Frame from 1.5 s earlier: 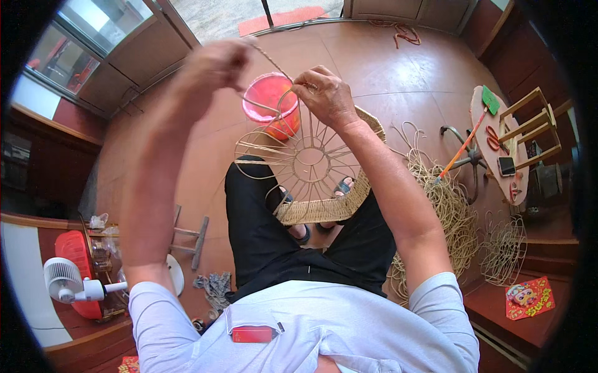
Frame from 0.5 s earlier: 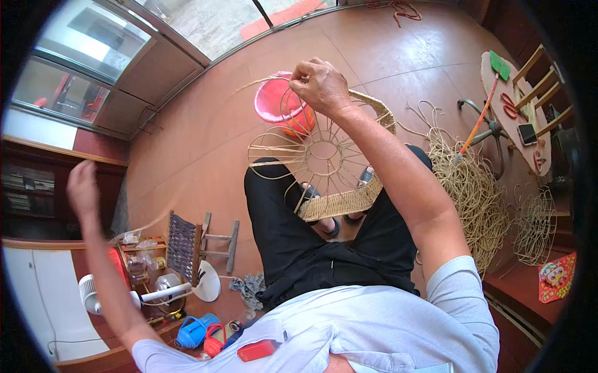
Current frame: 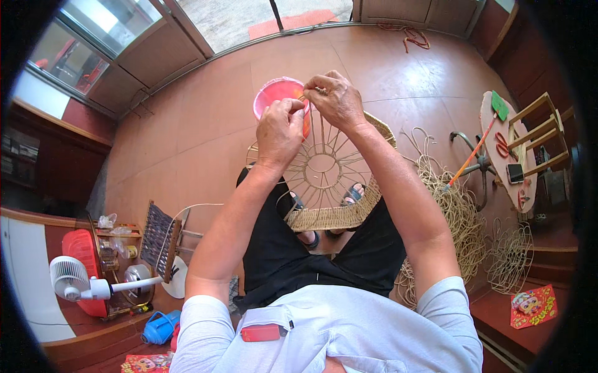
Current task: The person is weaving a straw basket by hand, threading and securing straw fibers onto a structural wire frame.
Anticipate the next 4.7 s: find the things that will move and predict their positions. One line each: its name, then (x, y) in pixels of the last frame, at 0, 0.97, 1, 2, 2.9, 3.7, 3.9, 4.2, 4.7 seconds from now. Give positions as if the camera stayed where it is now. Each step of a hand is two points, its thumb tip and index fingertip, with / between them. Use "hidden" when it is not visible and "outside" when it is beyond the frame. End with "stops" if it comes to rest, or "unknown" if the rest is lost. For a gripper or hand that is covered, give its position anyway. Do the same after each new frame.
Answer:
long twisted straw strand: (201, 205) (201, 205) (201, 205) (163, 58) (224, 102) (305, 98) (227, 218) (227, 222) (230, 222)
left hand: (300, 112)/(297, 103) (315, 107)/(307, 104) (313, 108)/(307, 107) (100, 69)/(115, 64) (128, 121)/(132, 113) (308, 103)/(310, 111) (306, 119)/(306, 126) (306, 149)/(301, 150) (302, 163)/(299, 165)
right hand: (307, 90)/(308, 87) (317, 90)/(309, 91) (317, 90)/(309, 91) (309, 90)/(309, 88) (310, 92)/(314, 86) (314, 91)/(319, 86) (329, 101)/(330, 95) (319, 181)/(321, 163) (312, 161)/(310, 157)

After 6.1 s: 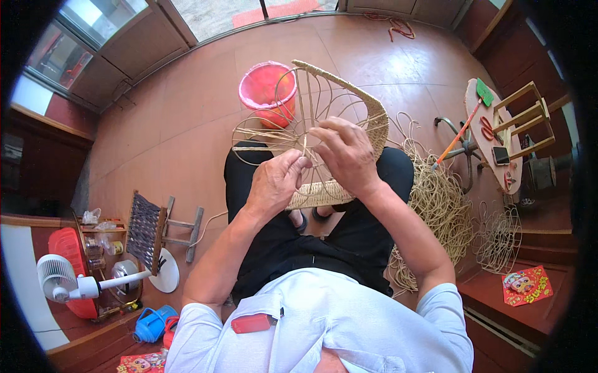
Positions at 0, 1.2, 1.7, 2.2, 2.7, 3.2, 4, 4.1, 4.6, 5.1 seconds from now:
long twisted straw strand: (305, 149) (117, 77) (101, 149) (267, 169) (264, 111) (266, 112) (306, 148) (310, 149) (290, 121) (303, 145)
right hand: (319, 144)/(318, 132) (307, 125)/(306, 120) (313, 125)/(309, 121) (313, 128)/(307, 123) (319, 127)/(307, 123) (318, 126)/(308, 125) (308, 135)/(307, 121) (309, 134)/(308, 121) stops

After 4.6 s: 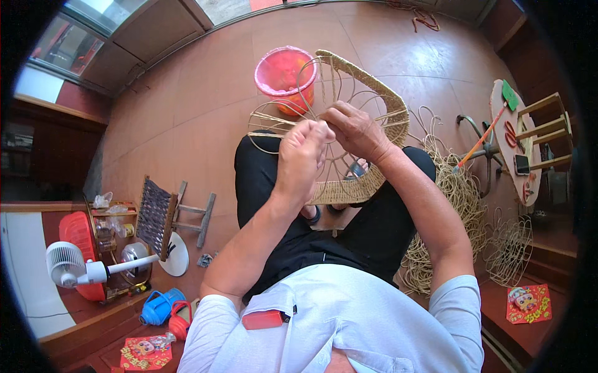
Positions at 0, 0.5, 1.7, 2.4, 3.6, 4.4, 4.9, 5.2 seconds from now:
long twisted straw strand: (308, 112) (321, 137) (320, 142) (205, 192) (316, 92) (299, 96) (296, 103) (302, 111)
left hand: (320, 125)/(330, 137) (246, 86)/(260, 89) (323, 165)/(316, 173) (103, 261)/(99, 265) (308, 65)/(299, 64) (338, 157)/(324, 135) (338, 129)/(337, 118) (321, 142)/(328, 154)

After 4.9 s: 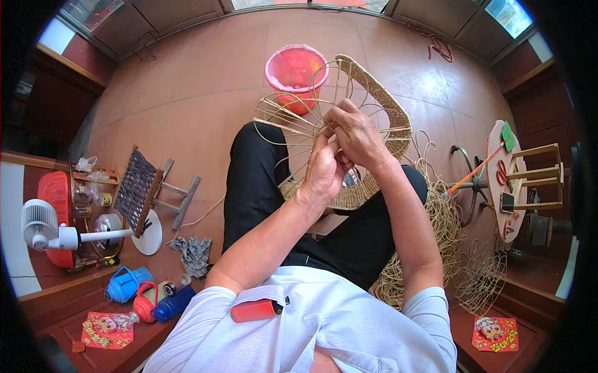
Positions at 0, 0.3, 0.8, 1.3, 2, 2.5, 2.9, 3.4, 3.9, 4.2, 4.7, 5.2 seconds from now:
long twisted straw strand: (304, 101) (309, 110) (267, 153) (185, 159) (295, 113) (316, 102) (310, 90) (313, 106) (310, 112) (298, 115) (227, 140) (220, 132)
left hand: (340, 135)/(339, 124) (321, 144)/(326, 157) (213, 178)/(217, 195) (71, 196)/(74, 195) (283, 123)/(281, 110) (323, 85)/(317, 81) (302, 108)/(300, 89) (316, 87)/(307, 62) (305, 119)/(311, 105) (282, 122)/(287, 108) (135, 137)/(137, 132) (68, 157)/(65, 156)
right hand: (338, 125)/(330, 119) (337, 129)/(331, 119) (325, 128)/(332, 117) (320, 126)/(328, 117) (325, 124)/(329, 118) (326, 122)/(328, 117) (326, 124)/(328, 121) (326, 125)/(328, 121) (330, 125)/(330, 120) (330, 125)/(331, 115) (317, 122)/(326, 119) (312, 119)/(323, 119)

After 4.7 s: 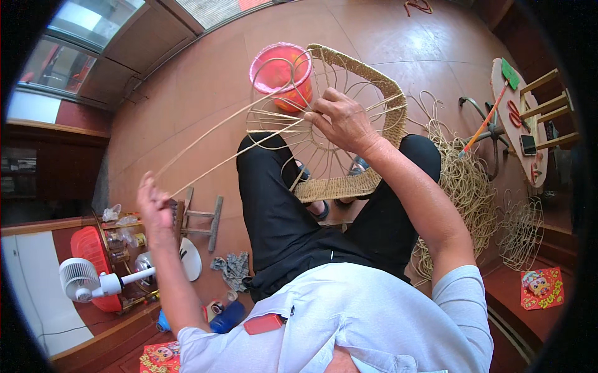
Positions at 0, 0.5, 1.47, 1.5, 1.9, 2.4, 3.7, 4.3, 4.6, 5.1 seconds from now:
long twisted straw strand: (229, 159) (221, 152) (284, 117) (284, 117) (287, 119) (285, 118) (258, 115) stops
left hand: (145, 180)/(146, 175) (89, 214)/(87, 214) (267, 117)/(271, 112) (267, 118)/(271, 114) (268, 114)/(269, 112) (271, 119)/(271, 115) (264, 131)/(261, 128) (258, 127)/(258, 125) (266, 137)/(266, 132) (269, 136)/(268, 131)
right hand: (308, 116)/(316, 110) (301, 115)/(313, 111) (306, 115)/(317, 112) (306, 115)/(317, 112) (306, 116)/(316, 112) (305, 116)/(316, 113) (303, 127)/(319, 112) stops

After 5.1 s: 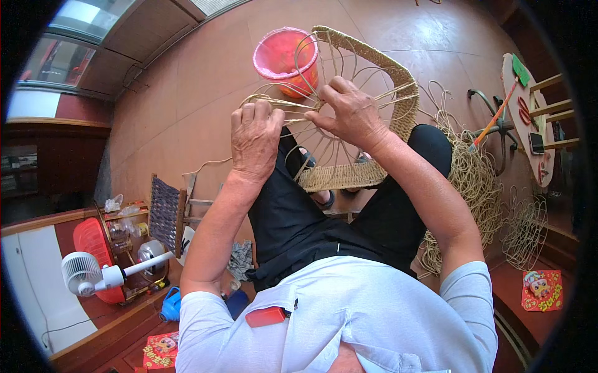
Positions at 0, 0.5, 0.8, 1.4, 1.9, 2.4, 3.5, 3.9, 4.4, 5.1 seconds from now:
wire basket frame with partly woven straw rim: (335, 115) (335, 115) (335, 115) (334, 116) (336, 114) (336, 114) (338, 112) (333, 111) (359, 84) (342, 118)
long twisted straw strand: (262, 98) (264, 101) (279, 116) (277, 119) (275, 136) (273, 125) (289, 127) (346, 177) (319, 120) (224, 115)
left hand: (275, 122)/(273, 118) (301, 145)/(301, 140) (326, 164)/(324, 165) (324, 178)/(323, 176) (284, 164)/(284, 153) (295, 156)/(291, 152) (354, 179)/(354, 174) (371, 192)/(377, 204) (323, 177)/(312, 164) (182, 152)/(175, 143)
right hand: (309, 114)/(325, 96) (312, 114)/(326, 98) (316, 106)/(326, 100) (322, 115)/(323, 94) (316, 127)/(327, 97) (317, 126)/(329, 98) (339, 114)/(319, 88) (323, 101)/(308, 86) (368, 59)/(375, 46) (344, 105)/(365, 102)

